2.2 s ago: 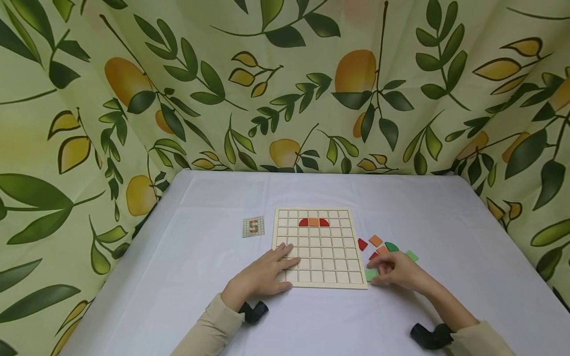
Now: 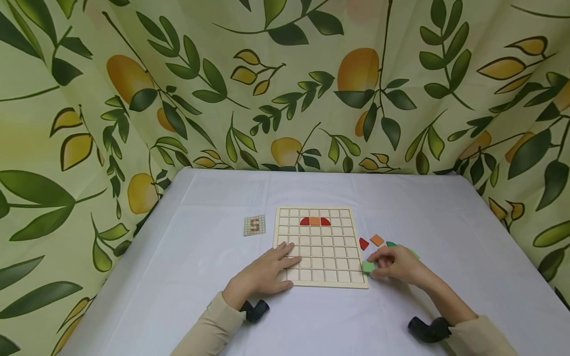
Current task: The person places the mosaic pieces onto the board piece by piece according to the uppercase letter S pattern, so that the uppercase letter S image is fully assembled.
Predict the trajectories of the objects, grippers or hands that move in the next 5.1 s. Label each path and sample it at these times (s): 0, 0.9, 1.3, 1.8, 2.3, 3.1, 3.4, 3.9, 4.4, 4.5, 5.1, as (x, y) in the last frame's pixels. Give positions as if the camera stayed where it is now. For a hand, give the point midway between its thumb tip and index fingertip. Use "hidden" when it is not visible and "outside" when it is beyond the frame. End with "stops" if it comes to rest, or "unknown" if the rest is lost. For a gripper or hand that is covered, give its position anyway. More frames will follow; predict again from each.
light green square tile: (368, 267) (355, 257) (352, 252) (345, 248) (339, 244) (327, 238) (325, 237) (319, 234) (314, 232) (313, 232) (308, 231)
right hand: (374, 273) (362, 262) (358, 256) (350, 253) (344, 249) (334, 243) (330, 241) (323, 237) (317, 237) (317, 237) (311, 234)

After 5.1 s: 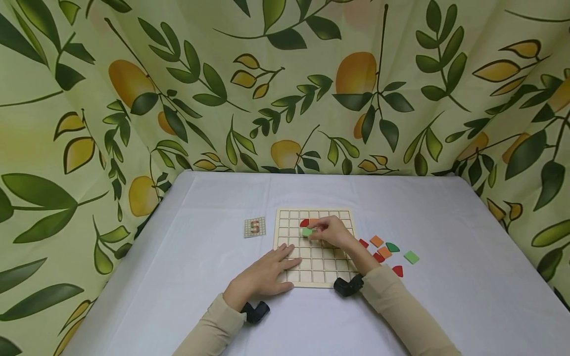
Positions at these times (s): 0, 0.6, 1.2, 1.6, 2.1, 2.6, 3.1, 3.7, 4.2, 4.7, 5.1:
right hand: (311, 236) (310, 233) (308, 233) (309, 234) (309, 234) (309, 233) (311, 235) (316, 240) (323, 243) (329, 246) (335, 248)

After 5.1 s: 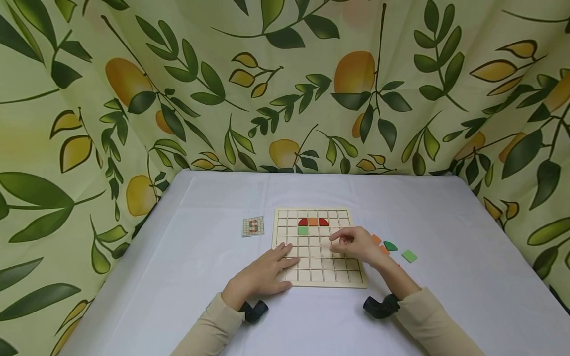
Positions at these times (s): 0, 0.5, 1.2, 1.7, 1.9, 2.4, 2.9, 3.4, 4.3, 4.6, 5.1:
right hand: (333, 247) (342, 247) (355, 246) (365, 247) (369, 247) (379, 245) (393, 248) (396, 249) (405, 245) (406, 247) (399, 247)

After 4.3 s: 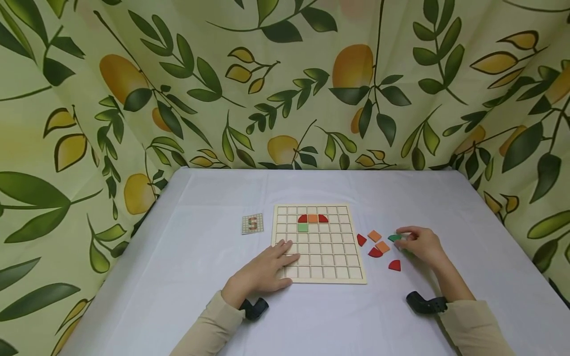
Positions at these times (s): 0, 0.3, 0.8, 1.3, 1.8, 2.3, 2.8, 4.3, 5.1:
dark green quarter-circle tile: (395, 237) (393, 239) (390, 238) (389, 237) (387, 235) (380, 236) (369, 236) (339, 240) (326, 240)
right hand: (404, 241) (405, 243) (399, 243) (398, 243) (395, 241) (387, 240) (376, 242) (345, 244) (331, 245)

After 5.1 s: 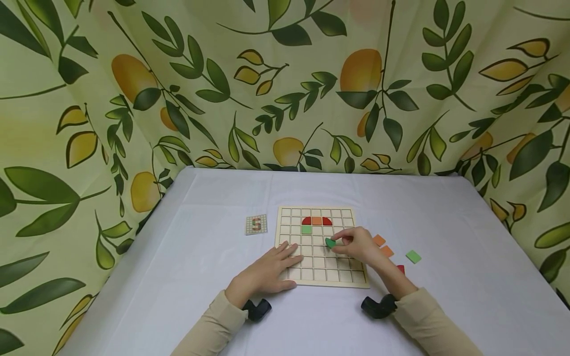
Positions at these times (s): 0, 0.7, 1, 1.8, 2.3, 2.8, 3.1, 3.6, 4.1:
dark green quarter-circle tile: (330, 242) (321, 242) (317, 242) (309, 242) stops
right hand: (335, 248) (326, 246) (321, 246) (314, 245) stops

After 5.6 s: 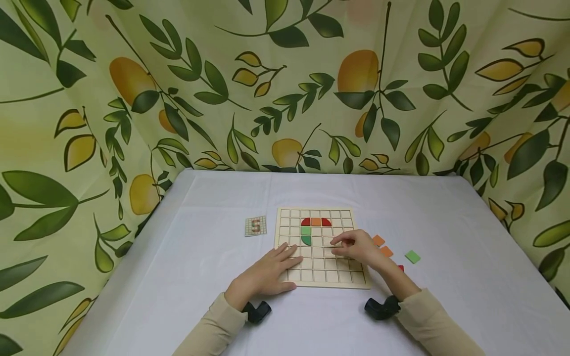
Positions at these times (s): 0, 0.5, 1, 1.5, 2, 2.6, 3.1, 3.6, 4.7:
right hand: (336, 251) (346, 248) (359, 245) (367, 244) (376, 242) (382, 241) stops

